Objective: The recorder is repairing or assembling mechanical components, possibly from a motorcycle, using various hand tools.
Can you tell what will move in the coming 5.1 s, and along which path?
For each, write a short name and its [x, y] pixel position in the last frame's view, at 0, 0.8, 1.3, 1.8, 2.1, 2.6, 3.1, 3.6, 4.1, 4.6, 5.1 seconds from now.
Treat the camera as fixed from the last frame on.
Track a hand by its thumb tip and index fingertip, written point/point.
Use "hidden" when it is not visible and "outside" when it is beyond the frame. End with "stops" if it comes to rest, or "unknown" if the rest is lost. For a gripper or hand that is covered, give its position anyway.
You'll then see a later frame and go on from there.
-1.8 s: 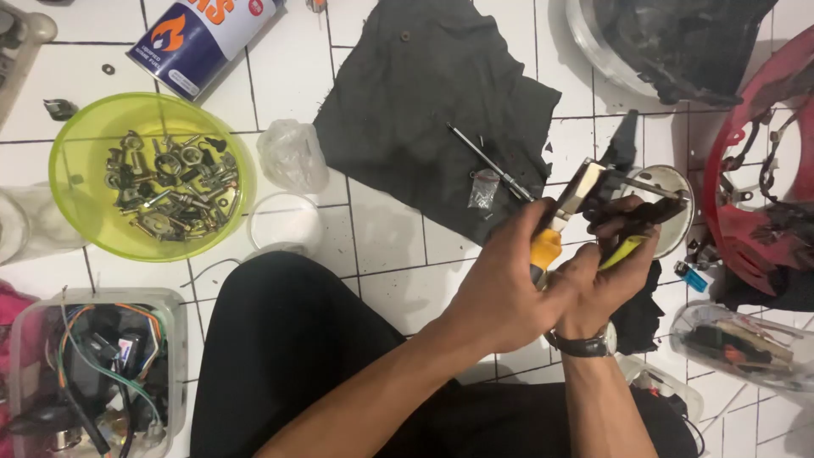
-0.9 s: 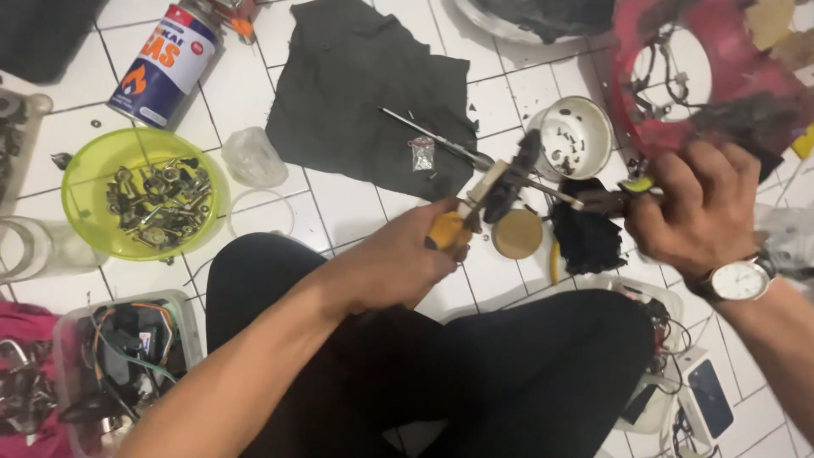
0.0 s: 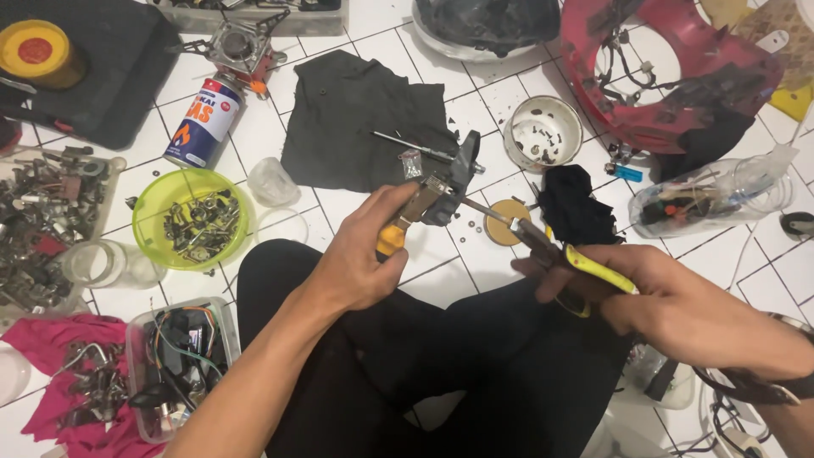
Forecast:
yellow-green needle-nose pliers: [572, 265] [561, 265] [569, 200] [556, 255] [561, 259] [559, 259] [565, 208] [488, 249] [446, 272] stops
black plastic part with threaded rod: [455, 182] [454, 183] [449, 172] [439, 166] [442, 171] [446, 178] [446, 175] [437, 161] [446, 189] stops
left hand: [397, 252]/[416, 186] [397, 252]/[412, 186] [405, 256]/[416, 195] [394, 248]/[410, 188] [392, 252]/[410, 190] [394, 255]/[414, 188] [403, 259]/[417, 203] [413, 268]/[433, 219] [403, 258]/[415, 196] stops
right hand: [615, 324]/[556, 294] [589, 308]/[534, 291] [588, 249]/[581, 221] [609, 305]/[548, 288] [610, 311]/[547, 285] [605, 310]/[531, 270] [575, 213]/[571, 195] [440, 254]/[445, 243] [513, 214]/[499, 260] [504, 213]/[507, 197] [498, 221]/[503, 205]

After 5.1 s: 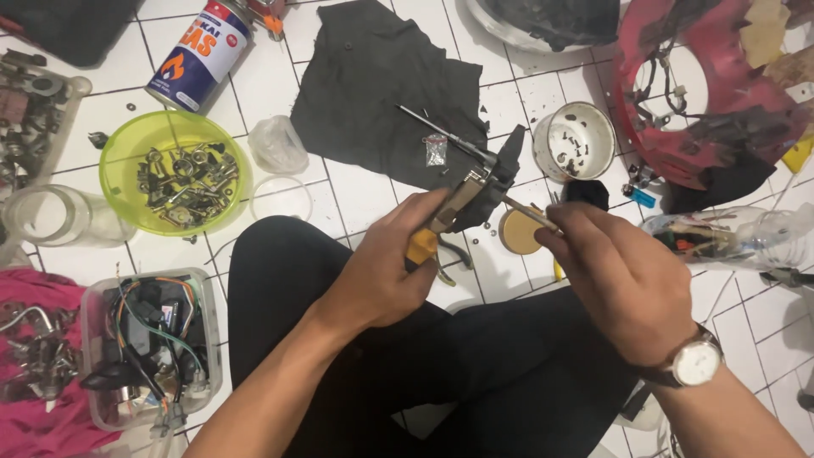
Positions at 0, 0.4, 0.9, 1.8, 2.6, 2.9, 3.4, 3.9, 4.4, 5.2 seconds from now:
orange-handled combination pliers: [430, 235] [433, 234] [428, 235] [403, 182] [381, 136] [378, 136] [380, 153] [381, 169] [357, 163] [359, 173]
black plastic part with threaded rod: [495, 181] [499, 178] [494, 179] [436, 137] [386, 82] [371, 75] [360, 90] [351, 104] [341, 118] [357, 129]
yellow grease tub: hidden hidden hidden hidden hidden hidden outside outside [394, 141] [397, 198]
yellow lid with red label: hidden hidden hidden hidden hidden hidden outside outside [415, 146] [438, 197]
left hand: [430, 259]/[449, 188] [436, 260]/[450, 183] [430, 261]/[439, 183] [412, 217]/[399, 152] [402, 148]/[384, 120] [398, 153]/[381, 129] [418, 177]/[398, 150] [395, 170]/[367, 149] [378, 147]/[368, 148] [386, 180]/[368, 163]
right hand: [548, 231]/[559, 214] [568, 239]/[590, 226] [591, 218]/[588, 186] [553, 147]/[545, 140] [446, 214]/[450, 202] [463, 202]/[468, 195] outside outside [390, 161]/[422, 120] [406, 148]/[402, 178]

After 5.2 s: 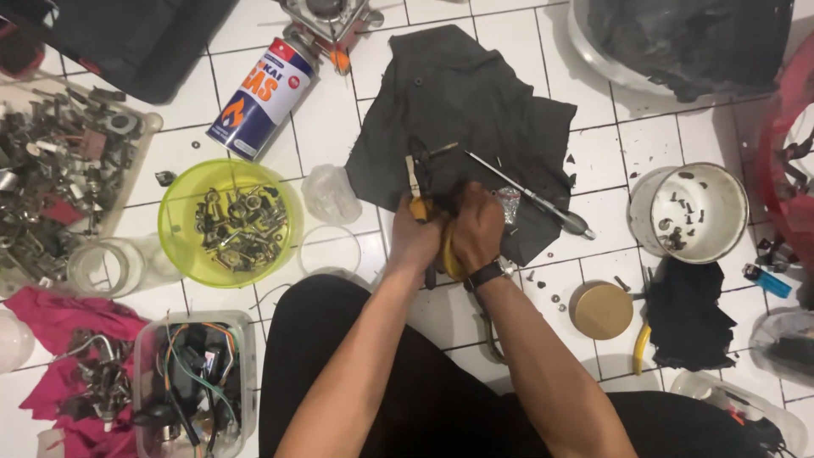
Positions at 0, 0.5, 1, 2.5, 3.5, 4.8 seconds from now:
orange-handled combination pliers: [418, 204] [408, 200] [406, 196] [449, 213] [452, 215] [462, 218]
black plastic part with threaded rod: [422, 159] [408, 159] [407, 145] [478, 162] [490, 169] [508, 177]
yellow lid with red label: [497, 244] [508, 280] [538, 247] [501, 251] stops
left hand: [445, 214]/[429, 193] [437, 214]/[415, 194] [433, 200]/[410, 176] [465, 219]/[446, 176] [462, 214]/[458, 189] [477, 221]/[459, 189]
right hand: [470, 185]/[462, 213] [559, 236]/[541, 261] [501, 280]/[518, 268] [550, 204]/[535, 177] [526, 228]/[542, 179] [659, 193]/[539, 201]

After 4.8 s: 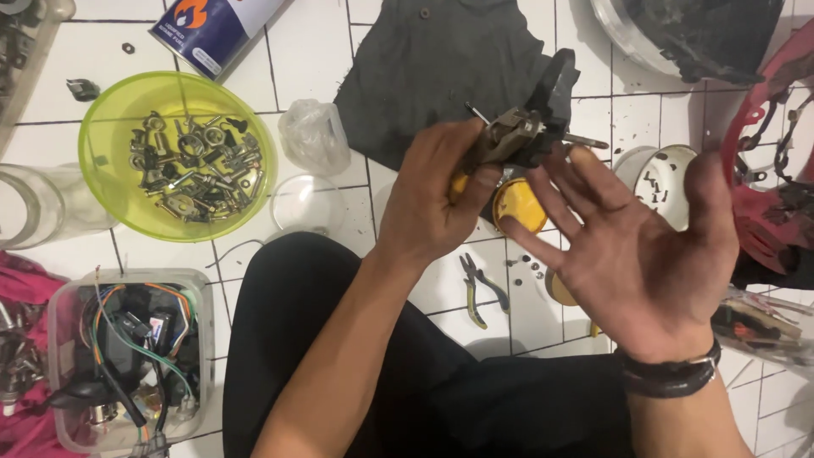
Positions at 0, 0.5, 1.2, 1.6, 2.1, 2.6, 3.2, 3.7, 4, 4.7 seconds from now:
orange-handled combination pliers: [477, 163] [466, 166] [425, 126] [424, 128] [421, 120] [439, 130] [507, 182] [510, 186] [507, 186] [514, 199]
black plastic part with threaded rod: [547, 117] [535, 111] [456, 83] [454, 80] [451, 76] [467, 92] [567, 147] [575, 151] [577, 155] [599, 167]
yellow lid with red label: [519, 206] [519, 206] [519, 206] [518, 203] [551, 187] [563, 156] stops
left hand: [496, 168]/[480, 125] [483, 167]/[471, 127] [438, 141]/[443, 127] [435, 129]/[445, 119] [427, 125]/[443, 117] [448, 131]/[452, 121] [528, 187]/[520, 159] [534, 197]/[529, 161] [536, 198]/[531, 165] [538, 211]/[534, 170]
right hand: [723, 161]/[586, 153] [548, 229]/[594, 141] [548, 196]/[598, 146] [496, 219]/[565, 170] [521, 209]/[598, 153] [496, 238]/[498, 220] [655, 192]/[665, 181] [626, 201]/[643, 197] [622, 201]/[635, 189] [657, 196]/[628, 231]

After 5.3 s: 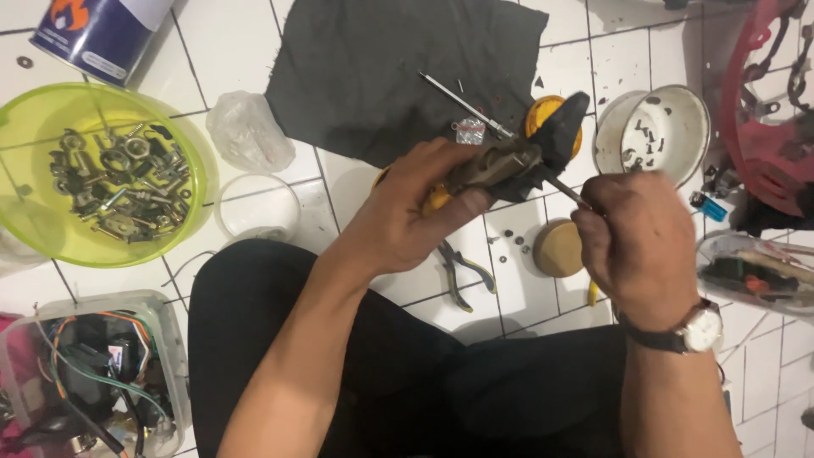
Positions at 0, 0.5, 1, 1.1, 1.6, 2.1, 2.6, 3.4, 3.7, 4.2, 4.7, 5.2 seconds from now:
orange-handled combination pliers: [455, 187] [445, 187] [438, 190] [435, 189] [427, 176] [422, 155] [361, 41] [394, 46] [393, 51] [404, 3] stops
black plastic part with threaded rod: [547, 153] [531, 157] [499, 163] [499, 165] [518, 157] [646, 102] [565, 151] [551, 158] [538, 137] [581, 132] [582, 148] outside
left hand: [485, 205]/[484, 159] [475, 201]/[474, 160] [479, 204]/[483, 174] [483, 217]/[482, 174] [483, 201]/[487, 162] [430, 158]/[440, 96] [411, 28]/outside [429, 53]/outside [435, 37]/outside [520, 65]/[522, 44] [585, 156]/[576, 141] outside
right hand: [600, 198]/[591, 202] [560, 219]/[569, 212] [538, 216]/[546, 201] [538, 221]/[548, 214] [563, 203]/[537, 220] [695, 166]/[659, 114] [640, 178]/[591, 139] [612, 170]/[579, 196] [597, 157]/[562, 179] [618, 143]/[580, 111] [600, 160]/[558, 124] [543, 162]/[511, 174]

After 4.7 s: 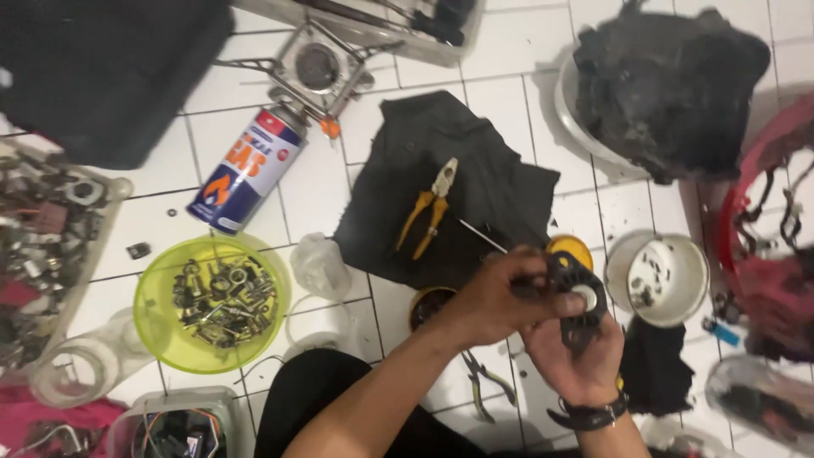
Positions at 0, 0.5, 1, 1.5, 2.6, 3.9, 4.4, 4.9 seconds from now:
black plastic part with threaded rod: [579, 299] [455, 210] [416, 201] [420, 197] [423, 196] [429, 195] [421, 177] [411, 143]
slim steel ring wrench: hidden hidden hidden hidden hidden [344, 8] outside [501, 163]
left hand: [576, 311]/[571, 294] [456, 207]/[459, 202] [414, 196]/[422, 192] [415, 190]/[421, 186] [417, 196]/[423, 187] [418, 198]/[427, 192] [408, 187]/[421, 191] [405, 166]/[418, 163]
right hand: [598, 306]/[560, 275] [562, 294]/[534, 304] [532, 25]/[526, 20] [460, 17]/[452, 13] [422, 38]/[401, 28] [343, 17]/outside outside [524, 175]/[503, 179]

